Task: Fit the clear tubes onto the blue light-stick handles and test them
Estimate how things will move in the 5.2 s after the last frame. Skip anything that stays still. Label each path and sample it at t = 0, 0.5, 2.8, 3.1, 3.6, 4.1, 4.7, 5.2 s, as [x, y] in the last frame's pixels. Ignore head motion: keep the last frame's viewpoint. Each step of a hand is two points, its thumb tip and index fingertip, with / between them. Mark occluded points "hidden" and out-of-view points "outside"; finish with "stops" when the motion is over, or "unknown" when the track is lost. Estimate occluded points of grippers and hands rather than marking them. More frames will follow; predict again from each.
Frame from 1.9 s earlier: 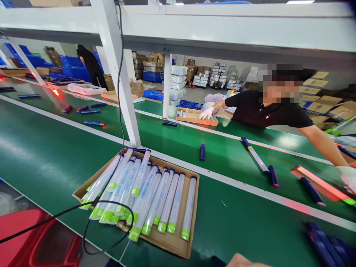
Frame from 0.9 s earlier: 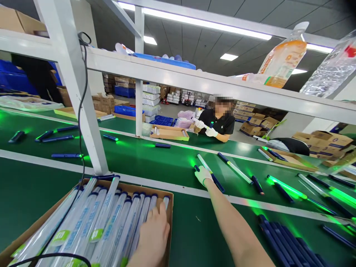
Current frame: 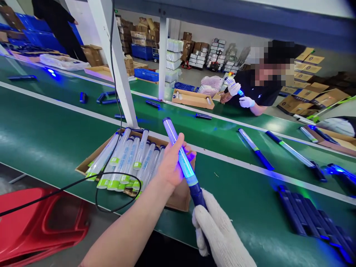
clear tube with green label: hidden hidden [215, 127] [212, 124] [262, 146] stops
blue light-stick handle: [200, 205] [198, 209] [220, 167] [237, 141] [289, 162] stops
clear tube with green label: hidden hidden hidden [179, 161] [171, 156] [174, 156] [174, 156] [191, 163]
blue light-stick handle: [203, 116] [203, 116] [203, 116] [203, 116] [215, 146] [194, 212] [193, 210] [206, 206]
left hand: [186, 132]/[181, 142] [192, 138]/[183, 142] [192, 163]/[189, 156] [177, 173]/[179, 161] [171, 137]/[173, 141] [170, 138]/[175, 138] [170, 140]/[180, 142] [286, 236]/[268, 223]
right hand: [193, 204]/[192, 199] [190, 206]/[189, 201] [214, 147]/[212, 146] [208, 134]/[212, 134] [210, 148]/[218, 139] [186, 222]/[185, 207] [183, 221]/[184, 211] unknown

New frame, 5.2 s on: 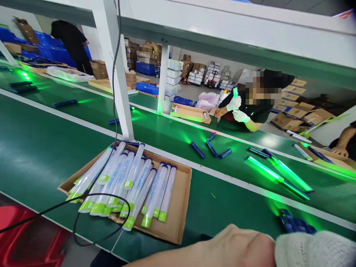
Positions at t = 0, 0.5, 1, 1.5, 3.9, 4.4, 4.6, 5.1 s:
clear tube with green label: [189, 184] [207, 192] [293, 160] stops
blue light-stick handle: [202, 244] [215, 238] [339, 188] stops
clear tube with green label: [167, 193] [167, 193] [175, 173] [184, 169] [219, 197] [239, 143] [252, 151] [252, 151]
blue light-stick handle: [197, 150] [197, 150] [216, 144] [232, 187] [219, 226] [257, 186] [269, 173] [269, 173]
clear tube with green label: hidden hidden hidden hidden [157, 198] [171, 178] [178, 169] [179, 164]
blue light-stick handle: [113, 122] [113, 122] [113, 122] [113, 122] [113, 122] [113, 122] [249, 143] [214, 239]
left hand: outside/[276, 266] [209, 197]/[219, 202] [169, 183]/[174, 173] [178, 148]/[179, 149] [218, 202]/[223, 191] [161, 186]/[166, 178] [178, 176]/[179, 170] [183, 146]/[176, 151]

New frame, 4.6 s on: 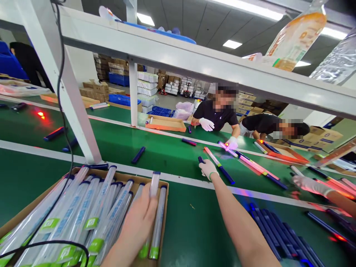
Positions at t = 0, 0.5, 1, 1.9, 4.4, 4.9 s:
clear tube with green label: [152, 193] [147, 192] [140, 203] [142, 211] [267, 201] [267, 201]
blue light-stick handle: [202, 163] outside outside outside [229, 216] [229, 216]
clear tube with green label: [159, 221] [159, 221] [159, 221] [159, 221] [159, 213] [149, 209]
blue light-stick handle: [139, 154] [139, 154] [139, 154] [139, 154] [193, 176] outside
left hand: [151, 203]/[153, 194] [149, 171]/[143, 176] [141, 175]/[140, 182] [140, 184]/[147, 186] [155, 216]/[157, 211] [150, 193]/[153, 185]
right hand: [197, 162]/[199, 163] [186, 262]/[170, 254] outside outside [187, 171]/[186, 172] outside/[172, 246]

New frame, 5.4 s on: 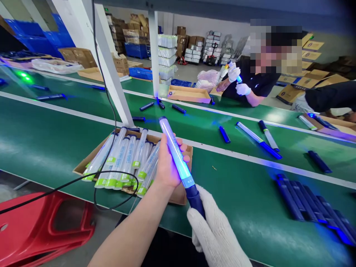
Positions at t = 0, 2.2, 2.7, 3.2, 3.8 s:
clear tube with green label: [176, 152] [208, 120] [223, 122] stops
blue light-stick handle: [196, 206] hidden [244, 136] stops
blue light-stick handle: [138, 119] [138, 119] [199, 125] [189, 208] [189, 205]
left hand: [165, 133]/[175, 136] [162, 160]/[165, 156] [167, 141]/[170, 142] [155, 132]/[162, 133] [152, 133]/[162, 133]
right hand: [188, 208]/[192, 187] [211, 126]/[213, 125] [199, 137]/[205, 129] [188, 225]/[182, 202] [180, 213]/[181, 193]

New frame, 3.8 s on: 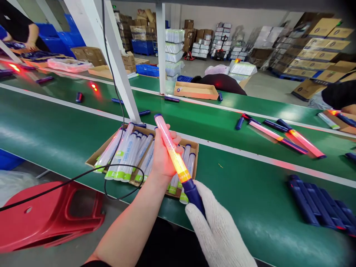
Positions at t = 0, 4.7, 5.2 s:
clear tube with green label: [172, 148] [289, 123] [289, 123]
blue light-stick handle: [194, 199] hidden [295, 151]
right hand: [185, 207]/[187, 188] outside unknown

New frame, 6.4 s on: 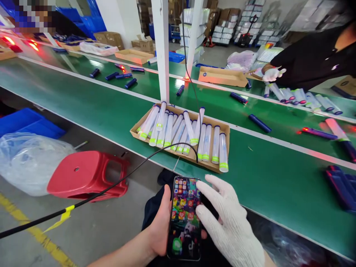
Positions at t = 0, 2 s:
black smartphone: [185, 218] [196, 202]
left hand: [171, 184]/[204, 199] [186, 174]/[213, 185]

